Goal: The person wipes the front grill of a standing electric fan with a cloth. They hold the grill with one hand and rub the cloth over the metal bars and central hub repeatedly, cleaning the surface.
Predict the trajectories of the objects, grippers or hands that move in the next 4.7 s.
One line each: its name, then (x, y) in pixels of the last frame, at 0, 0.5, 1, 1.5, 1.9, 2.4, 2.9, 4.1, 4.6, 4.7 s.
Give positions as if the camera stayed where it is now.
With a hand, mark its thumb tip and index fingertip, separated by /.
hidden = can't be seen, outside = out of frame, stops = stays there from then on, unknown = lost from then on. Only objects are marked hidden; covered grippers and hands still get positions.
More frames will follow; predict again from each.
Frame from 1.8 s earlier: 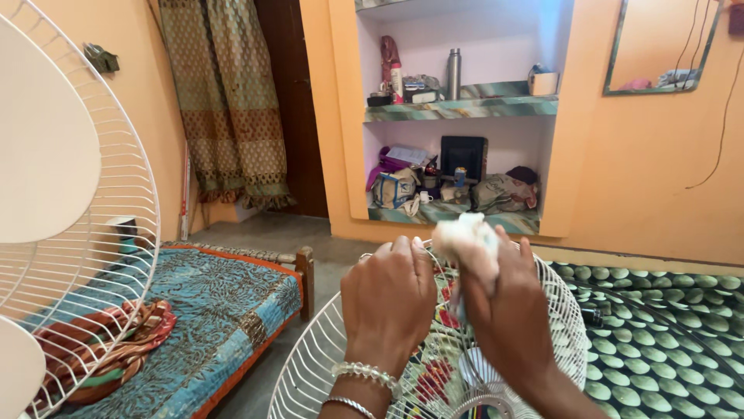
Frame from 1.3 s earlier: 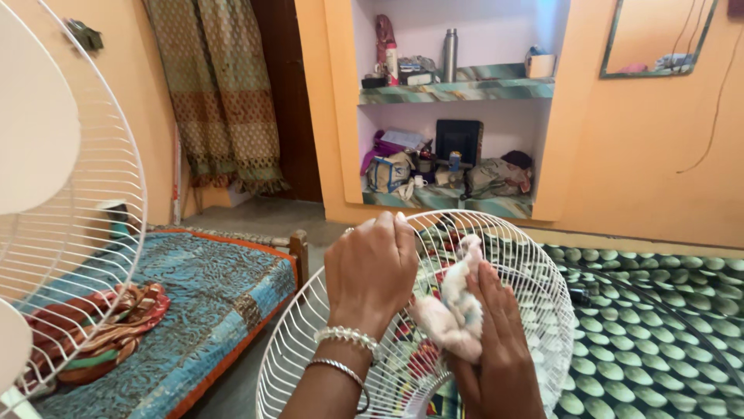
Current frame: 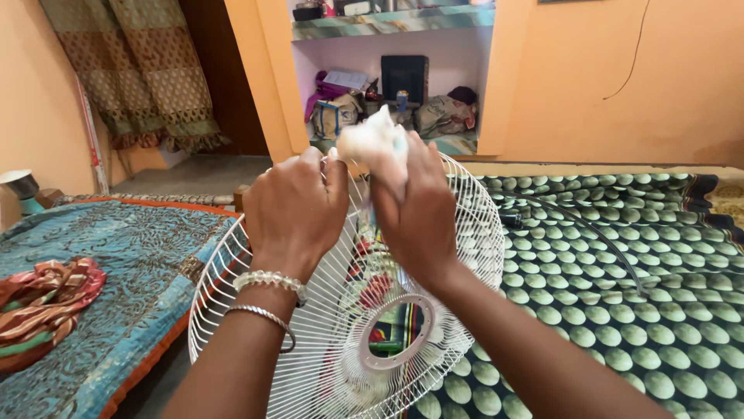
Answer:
white wire fan grill: (360, 297) (361, 294) (358, 288) (365, 279) (372, 279) (365, 263) (382, 253) (377, 261) (373, 270) (374, 271)
white cleaning cloth: (377, 148) (387, 146) (392, 207) (398, 189) (389, 128) (411, 209) (453, 140) (390, 190) (394, 195) (397, 217)
left hand: (335, 153)/(319, 180) (328, 164)/(321, 183) (340, 152)/(315, 140) (357, 149)/(329, 143) (360, 149)/(332, 151) (354, 154)/(320, 155) (386, 187)/(322, 185) (354, 131)/(342, 163) stops
right hand: (379, 172)/(397, 138) (385, 165)/(403, 144) (392, 237)/(416, 187) (398, 219)/(427, 169) (391, 144)/(404, 129) (412, 231)/(437, 186) (446, 134)/(441, 155) (394, 228)/(414, 169) (396, 240)/(412, 177) (403, 254)/(419, 188)

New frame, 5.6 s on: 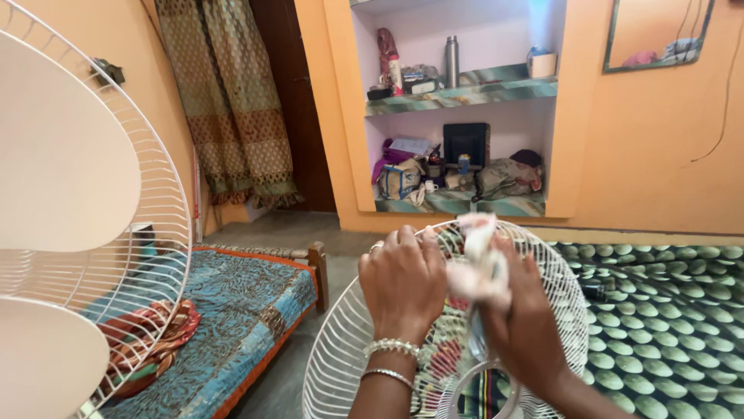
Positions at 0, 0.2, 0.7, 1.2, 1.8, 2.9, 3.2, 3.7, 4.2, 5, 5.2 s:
white wire fan grill: (451, 347) (459, 348) (450, 346) (452, 349) (447, 350) (433, 342) (464, 337) (433, 340) (444, 339) (398, 345) (361, 343)
white cleaning cloth: (480, 265) (484, 211) (480, 286) (489, 231) (503, 208) (525, 201) (486, 181) (435, 279) (495, 196) (406, 316) (409, 335)
left hand: (428, 229)/(417, 245) (436, 229)/(424, 245) (426, 229)/(413, 245) (442, 234)/(412, 249) (451, 249)/(405, 257) (460, 270)/(390, 286) (436, 281)/(381, 299) (410, 224)/(391, 250) (423, 232)/(411, 259) (371, 278)/(328, 269) (332, 289)/(325, 259)
right hand: (486, 290)/(502, 242) (483, 219)/(493, 211) (486, 317)/(509, 264) (493, 257)/(505, 236) (498, 219)/(507, 215) (520, 215)/(521, 243) (486, 194)/(487, 218) (446, 304)/(461, 257) (486, 218)/(508, 207) (405, 317)/(394, 315) (411, 334)/(402, 347)

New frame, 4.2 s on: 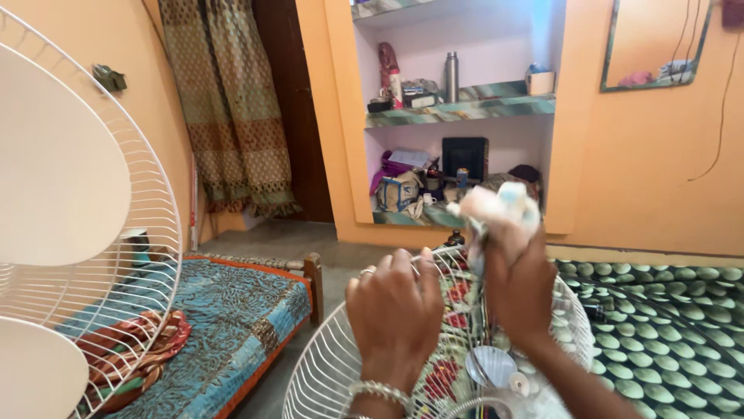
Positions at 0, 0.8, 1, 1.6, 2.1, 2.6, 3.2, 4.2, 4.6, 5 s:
white wire fan grill: (444, 363) (396, 366) (357, 363) outside outside outside outside stops
white cleaning cloth: (498, 215) (405, 337) (407, 356) outside outside outside outside outside outside outside
left hand: (425, 251)/(412, 278) (370, 296)/(326, 284) (330, 306)/(323, 274) outside/(340, 412) outside outside outside outside outside outside
right hand: (489, 238)/(511, 227) (405, 338)/(393, 335) (409, 355)/(399, 368) outside outside outside outside outside outside outside

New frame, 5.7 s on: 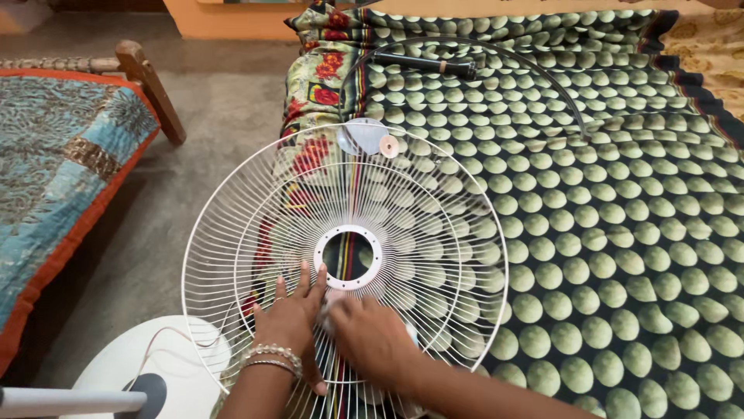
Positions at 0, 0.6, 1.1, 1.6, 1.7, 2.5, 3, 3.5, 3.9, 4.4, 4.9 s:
white wire fan grill: (348, 258) (313, 268) (328, 275) (329, 281) (328, 282) (325, 280) (301, 278) (306, 278) (309, 275) (319, 273) (320, 274)
white cleaning cloth: (349, 319) (386, 323) (354, 305) (375, 335) (373, 336) (380, 344) (358, 295) (373, 318) (370, 284) (414, 319) (378, 298)
left hand: (322, 391)/(322, 267) (368, 384)/(300, 284) (342, 367)/(296, 272) (374, 378)/(298, 293) (366, 399)/(311, 301) (371, 400)/(309, 310) (397, 356)/(294, 305) (389, 392)/(298, 308) (415, 345)/(317, 302) (384, 351)/(293, 290) (381, 382)/(296, 290)
right hand: (337, 340)/(339, 305) (340, 341)/(332, 317) (344, 310)/(335, 294) (363, 360)/(348, 329) (364, 365)/(354, 335) (390, 366)/(376, 361) (350, 310)/(343, 297) (365, 337)/(357, 320) (364, 287)/(358, 280) (427, 332)/(413, 337) (379, 310)/(371, 309)

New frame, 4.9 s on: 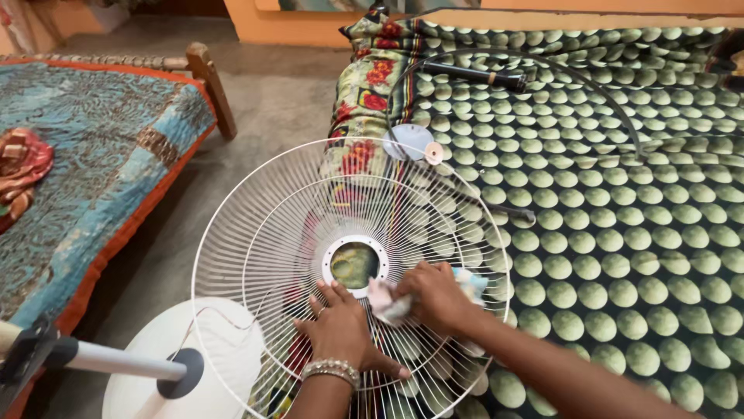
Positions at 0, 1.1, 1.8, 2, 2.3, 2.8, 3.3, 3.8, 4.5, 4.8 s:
white cleaning cloth: (407, 298) (410, 310) (427, 327) (397, 300) (405, 312) (400, 302) (409, 338) (409, 281) (409, 289) (420, 320)
left hand: (408, 378)/(331, 283) (427, 357)/(325, 292) (376, 355)/(316, 284) (377, 356)/(313, 283) (380, 351)/(313, 284) (381, 353)/(310, 284) (369, 380)/(311, 280) (394, 348)/(326, 289) (385, 359)/(310, 275) (382, 362)/(312, 275)
right hand: (408, 310)/(399, 308) (406, 315)/(394, 317) (432, 340)/(419, 337) (395, 301)/(385, 301) (399, 335)/(394, 317) (384, 298)/(379, 302) (404, 360)/(399, 346) (390, 292)/(383, 281) (379, 315)/(375, 309) (405, 348)/(392, 344)

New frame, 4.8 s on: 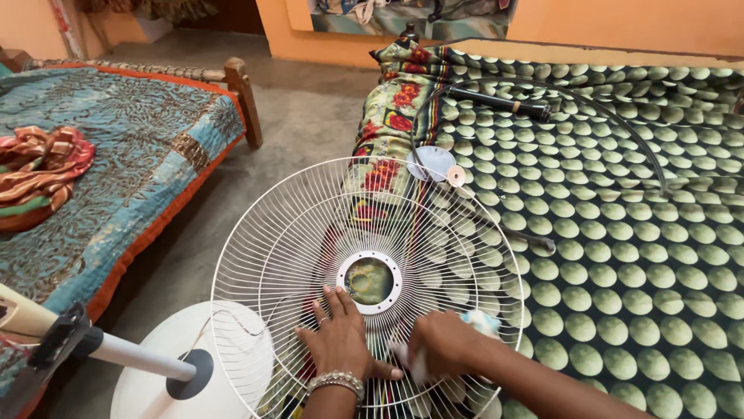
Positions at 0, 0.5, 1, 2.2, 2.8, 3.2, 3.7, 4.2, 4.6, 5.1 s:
white wire fan grill: (369, 284) (367, 281) (370, 283) (369, 284) (369, 283) (367, 285) (368, 283) (365, 285) (366, 281) (387, 287)
white cleaning cloth: (439, 343) (426, 318) (430, 357) (440, 314) (453, 332) (438, 317) (431, 324) (442, 363) (425, 319) (457, 290)
left hand: (399, 383)/(334, 288) (388, 393)/(335, 287) (379, 400)/(338, 287) (399, 362)/(339, 281) (399, 363)/(338, 285) (399, 380)/(336, 285) (392, 383)/(338, 283) (381, 367)/(336, 284) (358, 351)/(337, 283) (408, 353)/(367, 319)
right hand: (423, 371)/(410, 365) (394, 332)/(392, 323) (382, 370)/(394, 369) (413, 327)/(407, 327) (443, 355)/(432, 355) (403, 323)/(402, 319) (399, 340)/(397, 338) (412, 387)/(402, 375) (382, 331)/(381, 322) (421, 289)/(417, 278)

